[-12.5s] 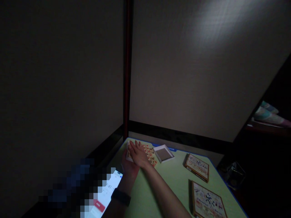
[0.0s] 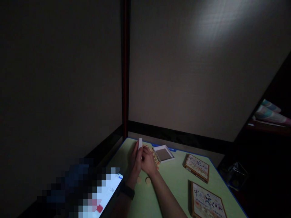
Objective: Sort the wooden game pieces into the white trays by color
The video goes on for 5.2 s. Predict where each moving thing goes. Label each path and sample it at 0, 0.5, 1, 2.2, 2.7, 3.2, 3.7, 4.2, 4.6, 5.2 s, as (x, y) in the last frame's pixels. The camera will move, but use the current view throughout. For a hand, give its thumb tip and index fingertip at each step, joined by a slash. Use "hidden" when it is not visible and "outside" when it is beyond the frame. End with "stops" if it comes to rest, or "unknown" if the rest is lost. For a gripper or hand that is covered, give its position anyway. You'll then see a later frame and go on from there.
white square cardboard tray: (140, 148) (145, 150) (150, 152) (174, 211) (174, 207) (176, 210) stops
right hand: (140, 156)/(136, 153) (142, 156)/(139, 155) (159, 155)/(162, 145) outside outside/(159, 210) (150, 182)/(145, 181) (156, 177)/(149, 175) (155, 179)/(153, 174) (156, 177)/(152, 172) (155, 177)/(152, 176)

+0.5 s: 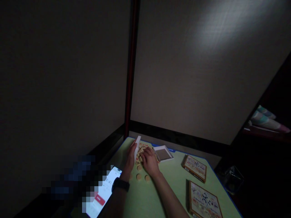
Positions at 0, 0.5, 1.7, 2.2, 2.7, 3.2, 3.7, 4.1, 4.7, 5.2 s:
white square cardboard tray: (146, 149) (151, 151) (172, 207) (173, 203) (174, 206) stops
right hand: (142, 154)/(140, 154) (159, 154)/(162, 145) outside outside/(158, 205) (150, 179)/(144, 178) (156, 176)/(149, 173) (154, 178)/(152, 173) (155, 176)/(152, 170) (154, 176)/(152, 174) (155, 176)/(152, 174)

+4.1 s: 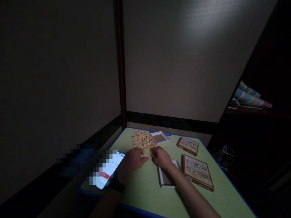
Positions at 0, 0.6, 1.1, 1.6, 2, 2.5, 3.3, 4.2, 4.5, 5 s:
left hand: (146, 157)/(142, 155) (139, 154)/(142, 153) (127, 149)/(129, 148) (133, 149)/(135, 145) (136, 147)/(139, 148) unknown
right hand: (153, 155)/(151, 152) (153, 155)/(151, 154) (153, 155)/(150, 155) (153, 155)/(150, 154) (153, 154)/(149, 151) (142, 149)/(140, 150) (141, 149)/(138, 150) (140, 145)/(139, 146) (138, 146)/(137, 146) (140, 147)/(138, 147)

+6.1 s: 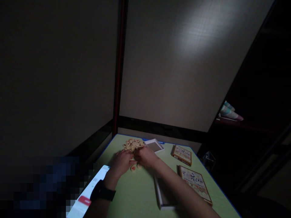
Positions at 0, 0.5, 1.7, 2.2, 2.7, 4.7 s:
left hand: (133, 162)/(133, 161) (132, 163)/(133, 162) (134, 171)/(135, 164) (136, 170)/(136, 166) (136, 170)/(136, 162) (137, 173)/(138, 163)
right hand: (137, 158)/(136, 159) (138, 163)/(136, 162) (138, 166)/(135, 168) (139, 161)/(138, 162) (141, 162)/(136, 163) (144, 161)/(140, 159)

